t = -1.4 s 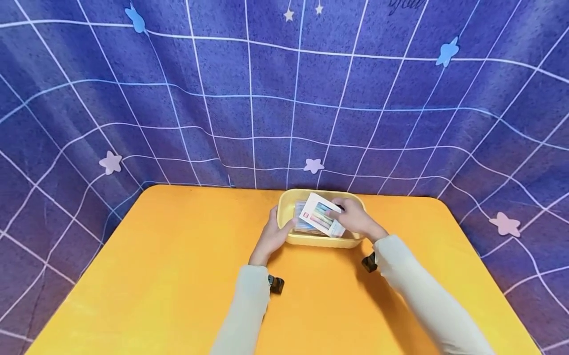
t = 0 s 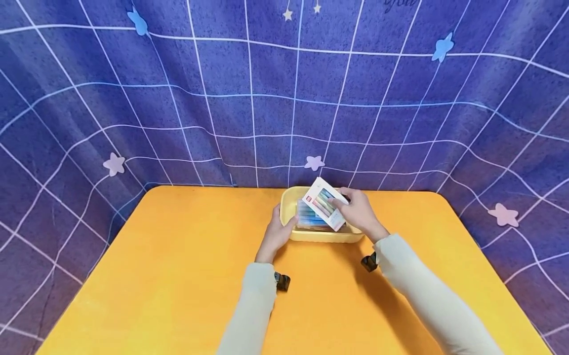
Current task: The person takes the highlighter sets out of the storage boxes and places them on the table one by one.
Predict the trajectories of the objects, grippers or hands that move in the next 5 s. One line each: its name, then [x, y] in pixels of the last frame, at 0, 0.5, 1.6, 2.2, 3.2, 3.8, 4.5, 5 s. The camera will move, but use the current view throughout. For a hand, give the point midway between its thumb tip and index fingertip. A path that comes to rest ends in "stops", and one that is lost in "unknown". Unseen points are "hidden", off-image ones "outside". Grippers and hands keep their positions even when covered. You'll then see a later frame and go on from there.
white highlighter box: [326, 204] [328, 206] [326, 220] [327, 227] [321, 243] [319, 248] [318, 257] [313, 261]
right hand: [323, 197] [326, 203] [324, 217] [325, 223] [322, 236] [320, 243] [319, 252] [315, 257]

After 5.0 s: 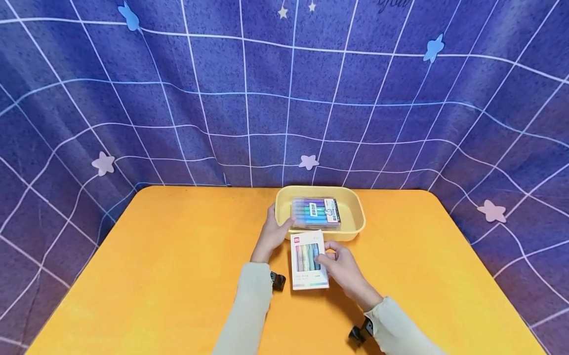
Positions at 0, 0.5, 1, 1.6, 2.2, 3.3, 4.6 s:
right hand: [310, 256] [310, 256] [307, 254] [305, 258] [315, 267] [321, 261] [321, 241]

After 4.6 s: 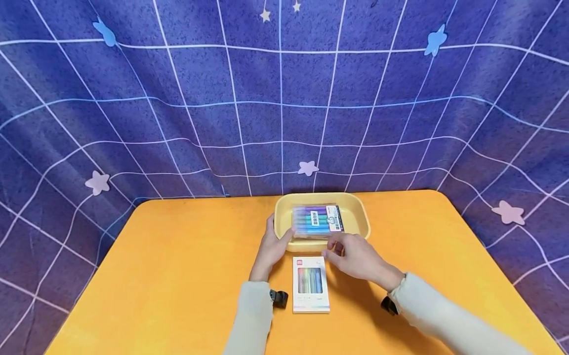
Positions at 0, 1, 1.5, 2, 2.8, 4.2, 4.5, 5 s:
right hand: [321, 254] [315, 230] [313, 229] [311, 221] [315, 211] [312, 217] stops

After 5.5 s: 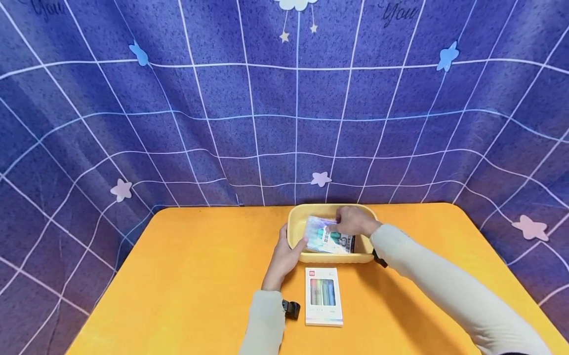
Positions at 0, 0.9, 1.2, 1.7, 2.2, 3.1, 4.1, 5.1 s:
right hand: [326, 226] [326, 227] [329, 229] [336, 231] [337, 232] [338, 235] [339, 231] [343, 225]

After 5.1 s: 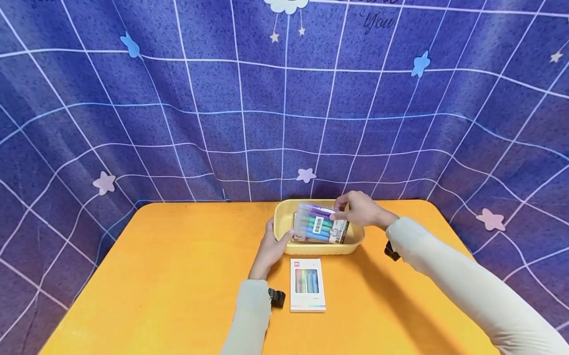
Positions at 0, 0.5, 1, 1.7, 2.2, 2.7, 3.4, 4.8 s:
clear case of blue and purple highlighters: [321, 224] [323, 219] [327, 216] [330, 215] [333, 215] [332, 219] [336, 223] [338, 237]
right hand: [327, 218] [330, 214] [333, 211] [340, 211] [343, 212] [344, 217] [348, 225] [348, 243]

